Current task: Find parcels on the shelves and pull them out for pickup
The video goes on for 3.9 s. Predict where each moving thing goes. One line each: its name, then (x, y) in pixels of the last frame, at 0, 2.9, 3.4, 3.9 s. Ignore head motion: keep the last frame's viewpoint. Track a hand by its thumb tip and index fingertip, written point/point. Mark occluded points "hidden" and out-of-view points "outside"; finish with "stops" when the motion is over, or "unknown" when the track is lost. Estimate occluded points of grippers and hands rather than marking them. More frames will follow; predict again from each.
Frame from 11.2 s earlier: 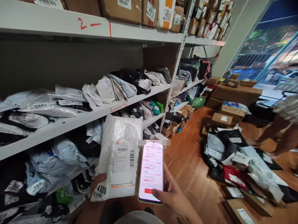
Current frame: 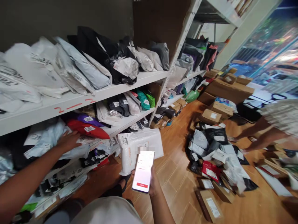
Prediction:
white padded mailer labeled 4006: (140, 148) hidden hidden (127, 167)
smartphone with lit screen: (143, 170) hidden hidden (127, 181)
left hand: (80, 142)/(81, 137) (101, 153)/(98, 153) (99, 149)/(97, 149) unknown

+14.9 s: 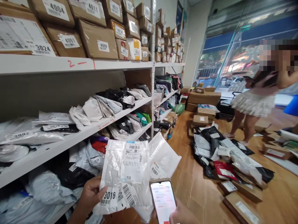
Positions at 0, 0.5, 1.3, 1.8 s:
right hand: outside/(156, 199) outside/(155, 194) stops

